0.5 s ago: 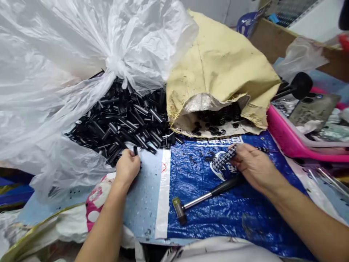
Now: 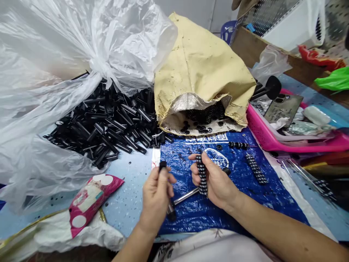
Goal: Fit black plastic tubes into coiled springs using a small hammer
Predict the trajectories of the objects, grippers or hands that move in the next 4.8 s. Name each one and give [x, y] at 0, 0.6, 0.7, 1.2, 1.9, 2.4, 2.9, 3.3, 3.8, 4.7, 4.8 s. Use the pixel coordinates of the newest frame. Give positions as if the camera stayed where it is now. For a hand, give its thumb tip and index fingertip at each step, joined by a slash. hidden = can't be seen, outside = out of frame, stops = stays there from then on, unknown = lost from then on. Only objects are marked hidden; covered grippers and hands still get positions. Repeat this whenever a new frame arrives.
small hammer with black grip: [194, 192] [194, 192] [194, 192] [194, 192] [182, 190] [190, 201] [194, 191] stops
black plastic tube piece: [162, 172] [176, 177] [179, 174] [172, 181] [156, 183] [102, 254] hidden hidden hidden hidden hidden
black coil with white markings: [201, 175] [188, 183] [187, 190] [175, 184] [138, 223] [102, 260] hidden hidden hidden hidden hidden
black plastic tube piece: hidden hidden hidden hidden hidden hidden hidden [141, 166] [142, 166] [179, 173] [180, 171]
black coil with white markings: hidden hidden hidden hidden hidden hidden hidden hidden [207, 166] [190, 178] [189, 184]
left hand: [171, 169]/[173, 170] [175, 169]/[184, 175] [177, 169]/[185, 178] [176, 179]/[174, 174] [166, 190]/[157, 189] [123, 243]/[122, 228] [114, 153]/[113, 159] [144, 170]/[146, 168] [148, 164]/[145, 164] [184, 169]/[187, 179] [177, 168]/[186, 178]
right hand: [201, 152]/[190, 158] [187, 207]/[191, 167] [186, 211]/[189, 172] [187, 212]/[186, 172] [185, 193]/[175, 188] [191, 204]/[187, 201] [203, 151]/[203, 156] [205, 115]/[212, 110] [205, 146]/[197, 155] [191, 196]/[195, 160] [190, 203]/[193, 165]

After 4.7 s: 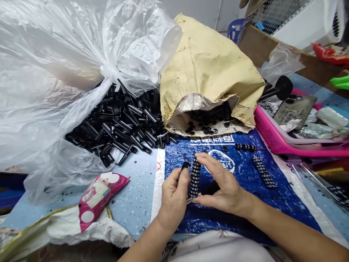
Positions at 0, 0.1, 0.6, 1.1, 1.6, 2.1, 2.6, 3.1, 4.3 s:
small hammer with black grip: [203, 194] [203, 194] [203, 194] [193, 181] [186, 209] [191, 196] [199, 186] stops
black plastic tube piece: [184, 173] [185, 171] [183, 182] [163, 184] [166, 183] hidden hidden hidden hidden
black coil with white markings: [195, 178] [195, 184] [186, 184] hidden hidden hidden hidden hidden hidden
black plastic tube piece: hidden hidden hidden hidden hidden hidden [152, 167] [146, 178] [182, 174]
black coil with white markings: hidden hidden hidden hidden hidden hidden hidden [217, 116] [192, 174]
left hand: [190, 169]/[192, 179] [183, 168]/[191, 178] [186, 176]/[186, 173] [171, 187]/[166, 186] [169, 187]/[162, 184] [126, 161]/[125, 159] [153, 169]/[153, 167] [153, 164]/[147, 164] [190, 169]/[192, 176]
right hand: [196, 197]/[202, 160] [195, 203]/[200, 165] [191, 208]/[193, 171] [195, 180]/[188, 176] [185, 211]/[182, 207] [190, 197]/[189, 191] [213, 104]/[213, 107] [212, 120]/[217, 118] [193, 194]/[197, 156]

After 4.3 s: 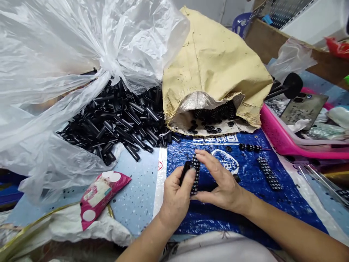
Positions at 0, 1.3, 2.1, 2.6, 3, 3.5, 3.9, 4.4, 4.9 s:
small hammer with black grip: [204, 189] [197, 180] [199, 197] [204, 190] stops
black plastic tube piece: [185, 175] [162, 186] [107, 260] hidden hidden hidden hidden hidden hidden
black coil with white markings: [195, 175] hidden outside hidden hidden hidden hidden hidden hidden
black plastic tube piece: hidden hidden hidden [144, 159] [160, 175] [154, 184] [175, 182] [189, 175] [191, 179]
black coil with white markings: hidden hidden hidden hidden hidden [225, 137] [221, 172] [200, 172] [196, 182]
left hand: [193, 170]/[194, 177] [171, 186]/[167, 183] [125, 178]/[128, 177] [151, 158]/[147, 164] [166, 162]/[161, 164] [160, 170]/[156, 169] [182, 170]/[183, 170] [207, 176]/[202, 177] [192, 170]/[196, 170]
right hand: [196, 196]/[201, 157] [194, 181]/[187, 177] [195, 200]/[195, 195] [217, 113]/[218, 115] unknown

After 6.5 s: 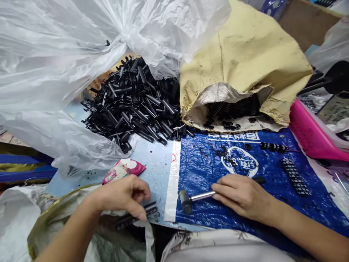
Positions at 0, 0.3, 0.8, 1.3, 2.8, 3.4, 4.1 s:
small hammer with black grip: [216, 193] [214, 189] [224, 182] [224, 182] [224, 182] [224, 182] [228, 173]
black plastic tube piece: [136, 214] [130, 230] hidden hidden hidden hidden hidden
black coil with white markings: [137, 218] [130, 233] hidden hidden hidden hidden hidden
black plastic tube piece: hidden hidden [165, 148] [170, 158] [206, 163] [209, 172] [180, 172]
left hand: [154, 210]/[150, 199] [144, 147]/[147, 145] [169, 150]/[165, 155] [176, 151]/[169, 154] [202, 156]/[209, 171] [213, 162]/[216, 163] [183, 176]/[181, 175]
right hand: [216, 195]/[211, 191] [209, 190]/[209, 185] [244, 103]/[241, 105] unknown

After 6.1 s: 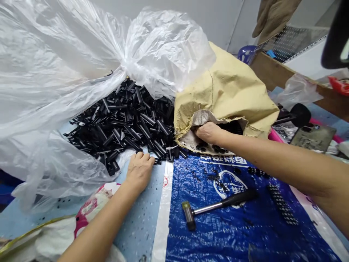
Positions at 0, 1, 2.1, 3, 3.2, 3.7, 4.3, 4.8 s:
small hammer with black grip: [221, 205] [221, 205] [221, 205] [221, 205] [221, 205] [221, 205] [213, 208] [208, 238]
black plastic tube piece: hidden [151, 185] [161, 194] [205, 203] [201, 200] [200, 203] [171, 209] [174, 206]
black coil with white markings: hidden hidden [220, 184] [217, 207] [220, 219] [205, 210] hidden hidden
left hand: [150, 163]/[151, 166] [152, 187]/[145, 201] [175, 187]/[166, 179] [224, 206]/[216, 203] [204, 194]/[210, 199] [204, 199]/[201, 194] [182, 209]/[175, 205] [171, 221]/[164, 214]
right hand: [197, 134]/[198, 135] [218, 135]/[214, 132] [215, 161]/[204, 168] [219, 241]/[229, 185] [214, 246]/[228, 196] [204, 240]/[214, 191] [211, 209]/[204, 205] [204, 242]/[199, 238]

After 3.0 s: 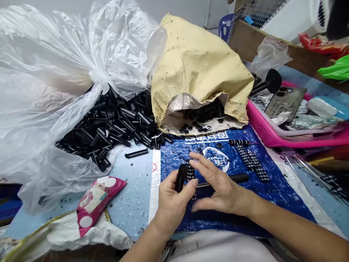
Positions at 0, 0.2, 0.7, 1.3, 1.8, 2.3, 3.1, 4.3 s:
small hammer with black grip: [210, 183] [210, 183] [210, 183] [191, 183] [190, 207] [198, 190] stops
black plastic tube piece: [181, 179] [177, 177] [179, 180] [159, 191] [160, 188] hidden hidden hidden
black coil with white markings: [191, 180] [190, 189] [182, 185] hidden hidden hidden hidden hidden
black plastic tube piece: [136, 154] [136, 154] [136, 154] [136, 154] [136, 154] [135, 156] [154, 168] [174, 171]
left hand: [195, 178]/[192, 177] [176, 171]/[186, 176] [179, 176]/[180, 173] [168, 189]/[163, 187] [159, 201]/[152, 196] [136, 161]/[138, 158] [157, 161]/[155, 164] [187, 169]/[185, 172]
right hand: [192, 206]/[193, 159] [189, 211]/[191, 168] [184, 209]/[185, 167] [188, 184]/[183, 182] [185, 211]/[183, 209] [188, 160]/[189, 163] [194, 115]/[202, 112] [200, 145]/[190, 151]

